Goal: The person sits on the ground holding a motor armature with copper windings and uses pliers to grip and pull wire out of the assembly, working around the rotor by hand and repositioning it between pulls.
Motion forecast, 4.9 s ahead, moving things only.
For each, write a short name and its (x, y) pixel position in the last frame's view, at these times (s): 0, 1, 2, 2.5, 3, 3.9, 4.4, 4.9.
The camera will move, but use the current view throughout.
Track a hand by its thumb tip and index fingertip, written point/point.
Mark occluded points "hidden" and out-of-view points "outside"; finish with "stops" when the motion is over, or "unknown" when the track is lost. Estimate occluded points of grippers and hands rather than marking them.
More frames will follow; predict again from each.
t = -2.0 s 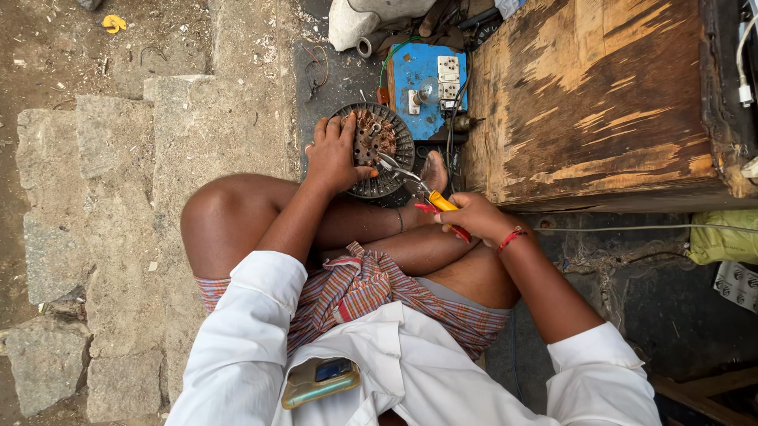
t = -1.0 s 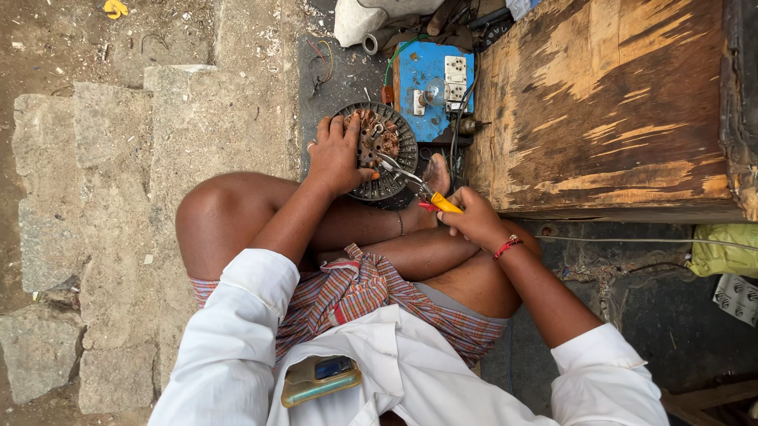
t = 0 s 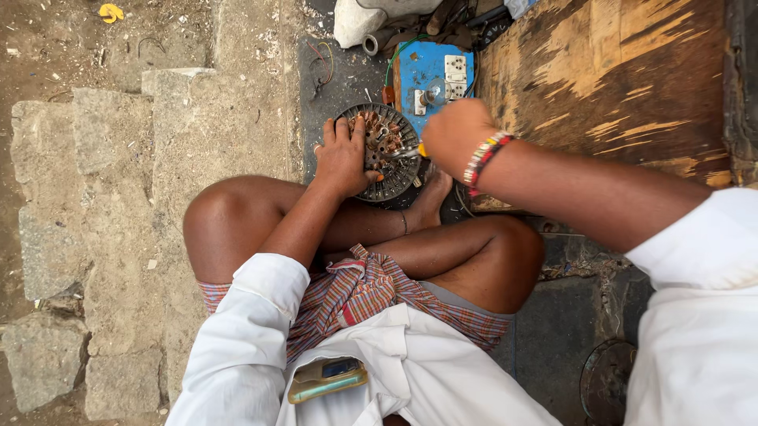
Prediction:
pliers with yellow and red handles: (416, 150) (436, 200) (439, 186) (441, 189) (443, 193) (442, 188) (443, 193) (444, 197)
right hand: (448, 149)/(454, 143) (448, 222)/(456, 218) (450, 203)/(477, 190) (407, 157)/(415, 156) (459, 217)/(476, 204) (448, 205)/(475, 199) (412, 147)/(417, 143) (456, 215)/(473, 214)

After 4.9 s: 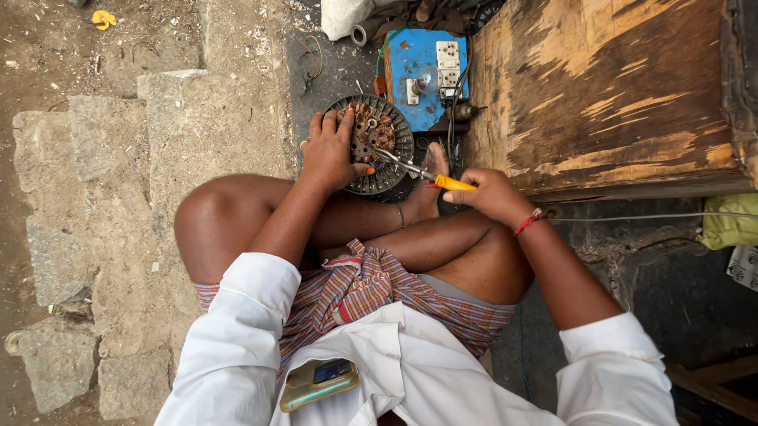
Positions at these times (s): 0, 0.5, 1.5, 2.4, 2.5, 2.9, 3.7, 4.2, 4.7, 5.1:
pliers with yellow and red handles: (432, 179) (431, 168) (426, 159) (428, 171) (428, 178) (433, 169) (406, 205) (431, 200) stops
left hand: (367, 175)/(347, 108) (368, 174)/(348, 110) (368, 177)/(348, 111) (368, 176)/(346, 110) (367, 176)/(347, 109) (367, 177)/(348, 110) (366, 177)/(349, 114) (367, 180)/(348, 114) (371, 178)/(358, 109) (367, 148)/(363, 113)
right hand: (445, 197)/(464, 195) (447, 185)/(470, 184) (441, 177)/(466, 165) (451, 193)/(470, 176) (449, 201)/(467, 190) (452, 183)/(459, 182) (408, 226)/(420, 235) (432, 229)/(442, 238) (446, 235)/(461, 235) (444, 231)/(456, 228)

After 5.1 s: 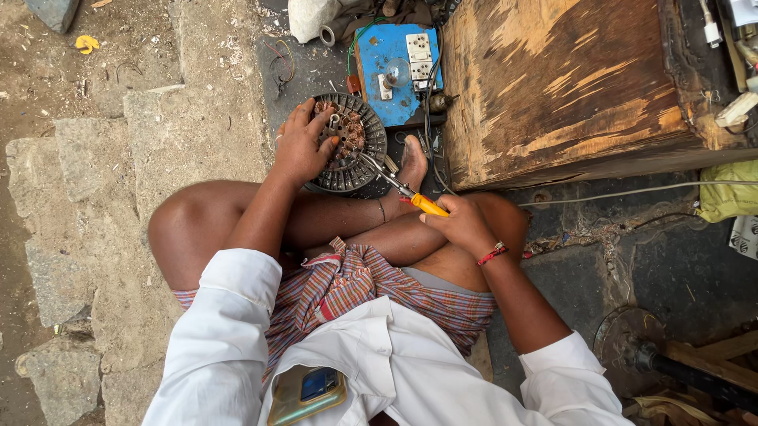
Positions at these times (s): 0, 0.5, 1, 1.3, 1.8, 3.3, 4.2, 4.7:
pliers with yellow and red handles: (410, 194) (413, 193) (412, 191) (412, 189) (407, 186) (412, 177) (410, 180) (408, 157)
left hand: (337, 141)/(330, 106) (336, 142)/(328, 108) (335, 150)/(326, 117) (332, 150)/(325, 116) (319, 151)/(324, 114) (356, 170)/(323, 107) stops
right hand: (423, 218)/(436, 215) (426, 214)/(427, 197) (428, 215)/(434, 210) (427, 210)/(440, 208) (421, 203)/(430, 201) (416, 192)/(436, 187) (404, 193)/(425, 188) (420, 164)/(440, 154)

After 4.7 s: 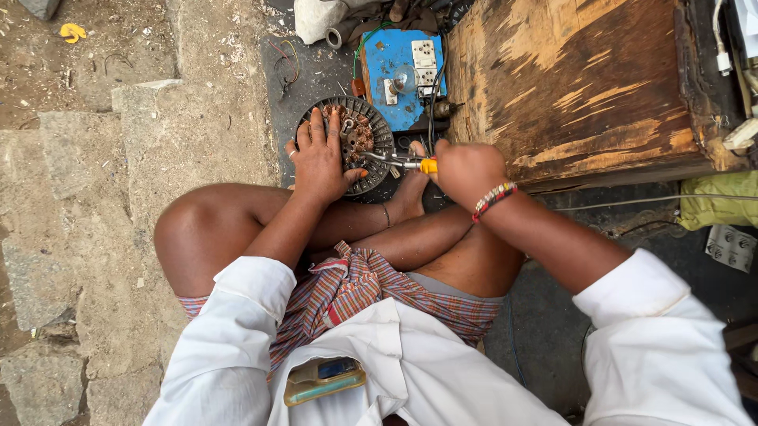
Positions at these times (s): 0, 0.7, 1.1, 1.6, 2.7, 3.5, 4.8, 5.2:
pliers with yellow and red handles: (418, 163) (417, 179) (416, 187) (386, 185) (387, 168) (384, 163) (426, 143) (428, 145)
motor armature with copper windings: (348, 137) (354, 138) (350, 136) (338, 119) (332, 102) (328, 99) (354, 113) (352, 115)
left hand: (364, 177)/(331, 113) (365, 177)/(333, 111) (365, 176)/(335, 110) (357, 156)/(320, 104) (326, 83)/(316, 60) (318, 72)/(310, 53) (349, 86)/(350, 81) (348, 83)/(348, 84)
right hand: (430, 171)/(449, 162) (393, 126)/(396, 104) (409, 199)/(434, 192) (379, 192)/(386, 206) (379, 176)/(396, 177) (371, 165)/(392, 162) (423, 159)/(447, 149) (430, 155)/(456, 148)

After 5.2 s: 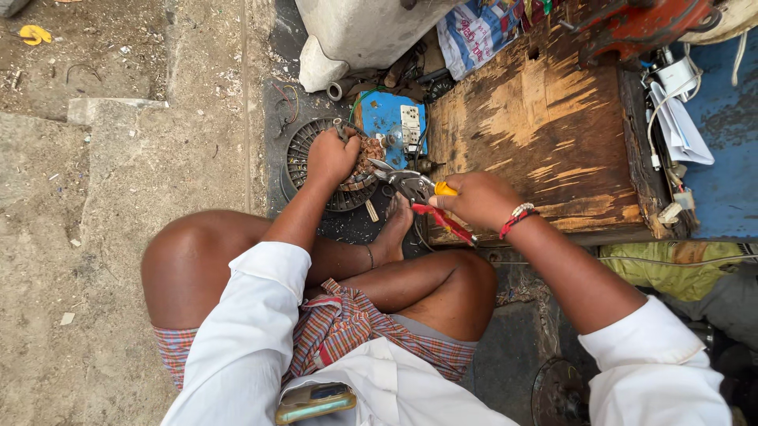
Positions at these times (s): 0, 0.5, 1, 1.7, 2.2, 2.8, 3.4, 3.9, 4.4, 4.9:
pliers with yellow and red handles: (428, 193) (418, 194) (417, 193) (418, 197) (421, 196) (416, 195) (422, 197) (422, 196) (420, 208) (414, 220)
left hand: (359, 130)/(356, 131) (368, 115)/(344, 139) (360, 108)/(343, 141) (358, 110)/(344, 144) (365, 116)/(347, 149) (361, 116)/(347, 146) (365, 121)/(352, 150) (360, 117)/(345, 146) (360, 115)/(341, 140) (372, 125)/(348, 141)
right hand: (431, 202)/(451, 198) (420, 207)/(437, 205) (418, 208)/(427, 200) (422, 220)/(422, 214) (423, 213)/(430, 200) (421, 215)/(421, 207) (425, 217)/(428, 212) (424, 221)/(433, 215) (421, 225)/(438, 214) (408, 238)/(429, 233)

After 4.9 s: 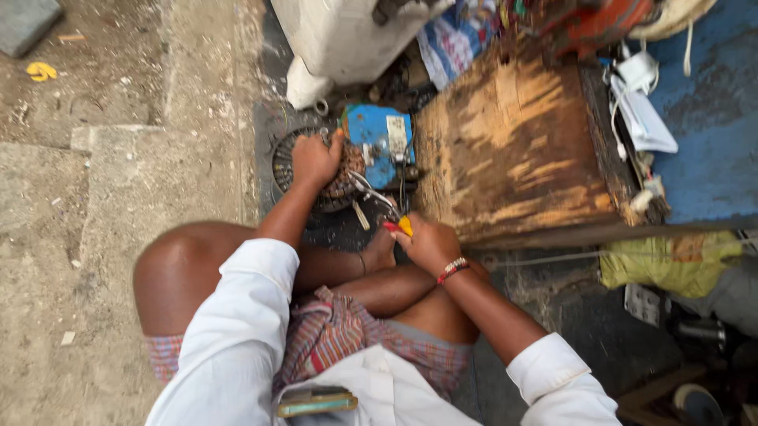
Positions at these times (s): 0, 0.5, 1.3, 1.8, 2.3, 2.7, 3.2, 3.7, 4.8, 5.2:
pliers with yellow and red handles: (396, 218) (396, 236) (403, 200) (410, 211) (405, 198) (386, 193) (387, 194) (388, 195) (409, 225) (396, 223)
motor armature with copper windings: (340, 167) (344, 180) (344, 184) (346, 182) (346, 186) (345, 184) (339, 181) (351, 188) (351, 186) (337, 177)
left hand: (348, 125)/(327, 143) (361, 168)/(346, 143) (355, 174)/(336, 146) (357, 224)/(344, 151) (358, 222)/(343, 160) (357, 220)/(337, 161) (359, 218)/(337, 158) (357, 222)/(348, 161) (354, 222)/(349, 163) (343, 216)/(332, 158)
right hand: (391, 236)/(411, 230) (390, 253)/(402, 243) (420, 216)/(429, 204) (418, 226)/(432, 214) (426, 210)/(435, 202) (415, 189)/(416, 181) (381, 205)/(386, 187) (403, 191)/(408, 181) (410, 234)/(422, 231) (392, 233)/(394, 235)

